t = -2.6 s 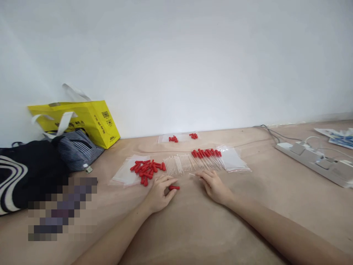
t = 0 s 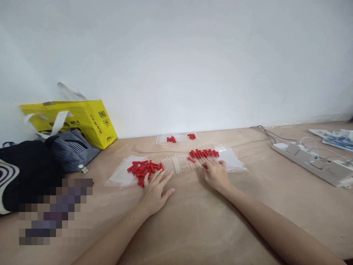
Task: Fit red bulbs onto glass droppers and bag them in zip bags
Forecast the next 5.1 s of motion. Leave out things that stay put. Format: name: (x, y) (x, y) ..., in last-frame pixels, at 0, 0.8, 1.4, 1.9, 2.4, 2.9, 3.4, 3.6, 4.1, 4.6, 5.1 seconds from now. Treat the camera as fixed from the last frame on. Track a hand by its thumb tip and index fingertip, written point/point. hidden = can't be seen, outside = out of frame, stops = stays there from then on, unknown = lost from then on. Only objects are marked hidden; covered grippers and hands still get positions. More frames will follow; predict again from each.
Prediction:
glass dropper tube: hidden hidden hidden hidden hidden (187, 186) (186, 185) (187, 179) (182, 184) (182, 187) (182, 192)
left hand: (172, 188)/(174, 173) (171, 187)/(172, 179) (169, 185)/(170, 178) (157, 172)/(156, 169) (162, 169)/(162, 169) (168, 188)/(173, 187) (176, 189)/(178, 188) (172, 185)/(175, 184) (171, 182)/(175, 181) (174, 187)/(175, 190) (176, 191)/(177, 196)
right hand: (204, 167)/(204, 169) (207, 160)/(206, 160) (199, 160)/(199, 159) (194, 161)/(195, 163) (194, 164)/(196, 165) (195, 184)/(197, 185) (190, 183)/(193, 183) (192, 179)/(193, 181) (187, 186)/(185, 187) (187, 189)/(185, 192) (186, 191)/(185, 194)

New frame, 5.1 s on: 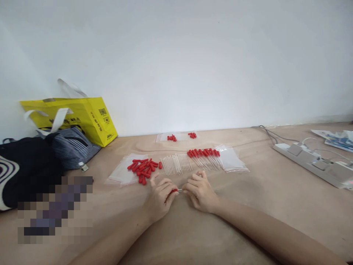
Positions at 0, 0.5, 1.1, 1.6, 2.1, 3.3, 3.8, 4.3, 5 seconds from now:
red rubber bulb: hidden hidden hidden hidden (160, 164) (173, 180) (171, 181) (173, 188) (175, 182)
left hand: (176, 190)/(177, 195) (175, 185)/(176, 187) (154, 174)/(152, 166) (162, 167)/(158, 167) (159, 167)/(159, 167) (173, 183)/(175, 182) (172, 181)/(174, 183) (175, 187)/(178, 190) (173, 185)/(175, 179)
right hand: (186, 190)/(185, 193) (187, 187)/(183, 187) (204, 159)/(203, 159) (192, 159)/(194, 161) (190, 159)/(192, 161) (194, 185)/(183, 181) (189, 190)/(182, 189) (192, 188)/(184, 189) (190, 181)/(188, 181)

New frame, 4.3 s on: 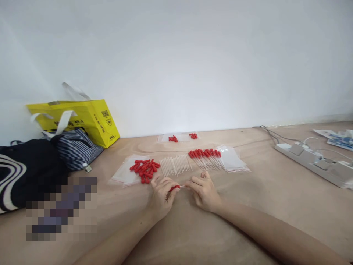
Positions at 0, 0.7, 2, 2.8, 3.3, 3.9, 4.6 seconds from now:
glass dropper tube: hidden hidden hidden (191, 182) (187, 182) (184, 185) (186, 186)
left hand: (177, 187)/(179, 190) (175, 185)/(176, 180) (154, 168)/(152, 169) (178, 189)/(181, 184) (177, 183)/(180, 183) (177, 184)/(178, 185) (180, 186)/(181, 188)
right hand: (193, 188)/(185, 189) (192, 181)/(190, 181) (189, 159)/(191, 162) (198, 184)/(191, 181) (194, 185)/(189, 185) (195, 188)/(186, 187) (192, 188)/(185, 188)

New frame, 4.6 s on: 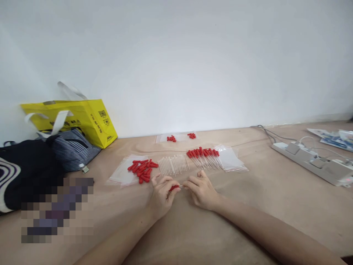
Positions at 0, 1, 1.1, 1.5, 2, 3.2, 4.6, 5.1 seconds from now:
red rubber bulb: (175, 188) (209, 151) (209, 151) hidden hidden hidden hidden hidden
red rubber bulb: hidden hidden hidden hidden hidden (175, 183) (174, 187) (209, 153)
left hand: (178, 187)/(179, 188) (154, 180)/(146, 172) (153, 179)/(146, 174) (149, 176)/(147, 176) (150, 173)/(151, 173) (176, 184)/(178, 184) (178, 187)/(179, 190) (155, 178)/(155, 172)
right hand: (190, 188)/(183, 188) (211, 155)/(210, 155) (209, 156)/(209, 156) (201, 156)/(201, 157) (188, 159)/(190, 160) (192, 187)/(186, 186) (186, 189)/(182, 190) (209, 157)/(207, 154)

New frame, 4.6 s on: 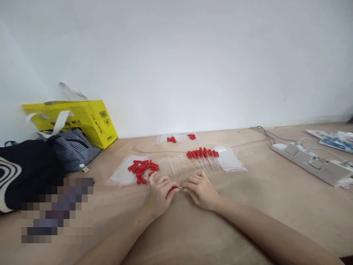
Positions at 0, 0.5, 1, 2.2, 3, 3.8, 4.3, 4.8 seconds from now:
red rubber bulb: (174, 188) (209, 153) hidden hidden hidden hidden hidden hidden
red rubber bulb: hidden hidden hidden (167, 180) (173, 182) (171, 184) (175, 192) (176, 190)
glass dropper tube: hidden hidden hidden hidden (184, 182) (181, 185) (184, 191) (185, 189)
left hand: (178, 188)/(179, 190) (155, 178)/(155, 172) (155, 179)/(154, 174) (166, 181)/(165, 181) (173, 184)/(176, 184) (174, 184)/(175, 185) (179, 191)/(179, 194) (178, 191)/(178, 192)
right hand: (186, 189)/(182, 190) (209, 157)/(207, 154) (205, 157)/(205, 157) (184, 162)/(187, 163) (195, 187)/(183, 181) (189, 190)/(183, 190) (194, 193)/(184, 192) (191, 187)/(186, 190)

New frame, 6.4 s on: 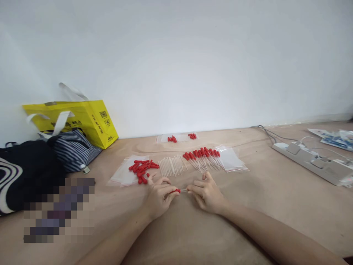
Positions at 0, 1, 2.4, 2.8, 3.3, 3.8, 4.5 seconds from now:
red rubber bulb: hidden hidden (175, 185) (173, 182) (172, 186) (176, 192) (175, 192)
glass dropper tube: hidden hidden (193, 175) (184, 182) (183, 186) (186, 191) (185, 190)
left hand: (178, 192)/(178, 196) (145, 185)/(149, 180) (176, 187)/(178, 187) (174, 183)/(176, 183) (176, 186)/(177, 188) (180, 192)/(181, 195) (181, 191)/(180, 194)
right hand: (192, 190)/(188, 193) (202, 157)/(202, 157) (206, 180)/(195, 175) (195, 187)/(185, 184) (193, 188)/(186, 190) (193, 191)/(186, 192) (190, 189)/(186, 193)

